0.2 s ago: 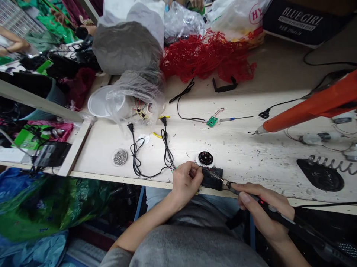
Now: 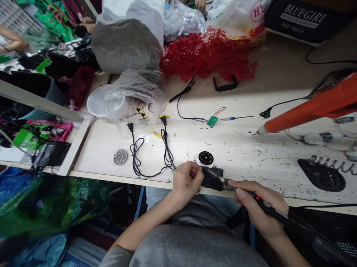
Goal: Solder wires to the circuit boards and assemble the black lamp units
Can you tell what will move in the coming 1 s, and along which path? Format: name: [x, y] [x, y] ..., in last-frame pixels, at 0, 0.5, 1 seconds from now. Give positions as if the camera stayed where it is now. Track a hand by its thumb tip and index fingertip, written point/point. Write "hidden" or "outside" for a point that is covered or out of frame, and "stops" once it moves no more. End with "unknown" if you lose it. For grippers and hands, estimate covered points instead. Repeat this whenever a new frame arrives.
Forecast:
black soldering iron: [264, 205] [259, 200] [259, 200]

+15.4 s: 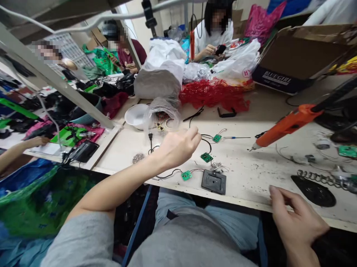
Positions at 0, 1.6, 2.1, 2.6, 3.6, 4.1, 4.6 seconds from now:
black soldering iron: hidden hidden hidden [260, 200] [229, 188] [230, 186] [264, 196]
round black and white LED lamp head: [216, 168] [209, 163] [209, 163] [209, 163] [214, 165] [213, 168] [209, 167]
black power cord with green circuit board: [192, 139] [158, 158] [158, 158] [155, 157] stops
left hand: [191, 136]/[191, 142] [183, 164]/[184, 165] [188, 163]/[189, 164] [193, 166]/[195, 165] [204, 169]/[205, 171] [203, 181]/[209, 176] [199, 183]/[209, 176]

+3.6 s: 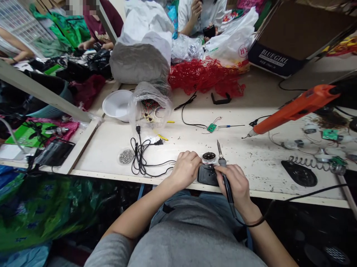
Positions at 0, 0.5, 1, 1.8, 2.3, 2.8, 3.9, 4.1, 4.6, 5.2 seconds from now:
black soldering iron: [226, 182] [228, 180] [267, 192] [261, 206] [260, 205] [267, 200] [223, 181] [221, 179] [234, 184] [255, 202]
left hand: [199, 162]/[200, 164] [198, 175]/[204, 169] [195, 177]/[204, 169] [196, 177]/[204, 171] [195, 176]/[204, 170] [194, 174]/[203, 169] stops
right hand: [219, 171]/[214, 169] [217, 169]/[214, 165] [252, 184]/[243, 171] [231, 183]/[226, 183] [231, 182]/[225, 182] [241, 180]/[237, 173] [214, 170]/[212, 164] [213, 169]/[211, 164] [221, 172]/[219, 167] [230, 182]/[222, 180]

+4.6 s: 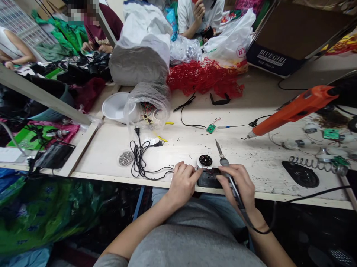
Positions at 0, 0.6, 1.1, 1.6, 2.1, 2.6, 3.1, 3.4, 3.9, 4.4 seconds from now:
black soldering iron: [233, 185] [254, 204] [253, 201] [256, 199] [253, 199] [257, 199] [257, 199] [253, 197] stops
right hand: [219, 173]/[218, 169] [228, 184]/[220, 182] [230, 181]/[222, 181] [229, 179]/[222, 179] [226, 178]/[219, 180] [229, 180]/[221, 179] [229, 180]/[221, 180] [226, 179]/[219, 181] stops

